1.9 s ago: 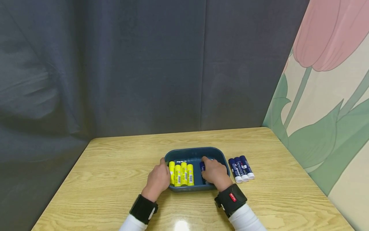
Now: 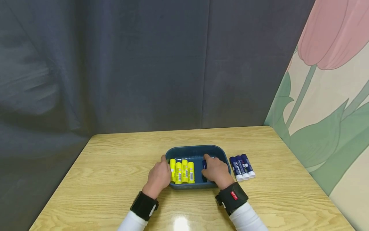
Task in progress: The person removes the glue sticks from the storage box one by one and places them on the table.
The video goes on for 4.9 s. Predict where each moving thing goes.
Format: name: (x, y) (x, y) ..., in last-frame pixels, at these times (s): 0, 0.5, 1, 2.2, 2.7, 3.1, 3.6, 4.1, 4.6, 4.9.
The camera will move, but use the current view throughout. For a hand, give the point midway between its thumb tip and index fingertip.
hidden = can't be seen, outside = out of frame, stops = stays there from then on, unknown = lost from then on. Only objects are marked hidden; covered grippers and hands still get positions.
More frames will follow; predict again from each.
dark blue glue stick: (205, 171) (205, 171) (207, 171) (218, 163) (230, 157) (241, 156) (252, 158) (254, 161) (253, 163) (253, 164)
right hand: (207, 164) (208, 164) (209, 165) (217, 154) (231, 149) (243, 148) (256, 151) (259, 156) (259, 160) (259, 160)

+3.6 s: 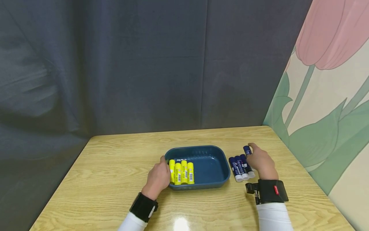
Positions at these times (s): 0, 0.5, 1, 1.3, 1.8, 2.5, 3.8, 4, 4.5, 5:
left hand: (169, 160) (169, 160) (169, 160) (169, 160) (169, 160) (169, 160) (193, 155) (197, 158) (198, 166) (200, 167)
right hand: (255, 151) (258, 156) (258, 160) (258, 160) (259, 159) (231, 156) (229, 160) stops

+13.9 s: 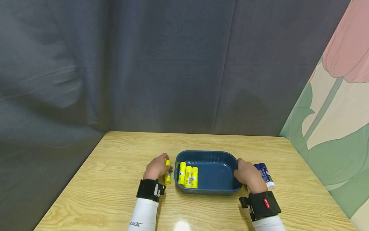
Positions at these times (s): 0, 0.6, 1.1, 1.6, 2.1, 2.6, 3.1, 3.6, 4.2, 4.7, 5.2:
left hand: (174, 164) (174, 163) (173, 159) (171, 161) (172, 165) (172, 162) (176, 157) (193, 162) (201, 176) (202, 175) (205, 171)

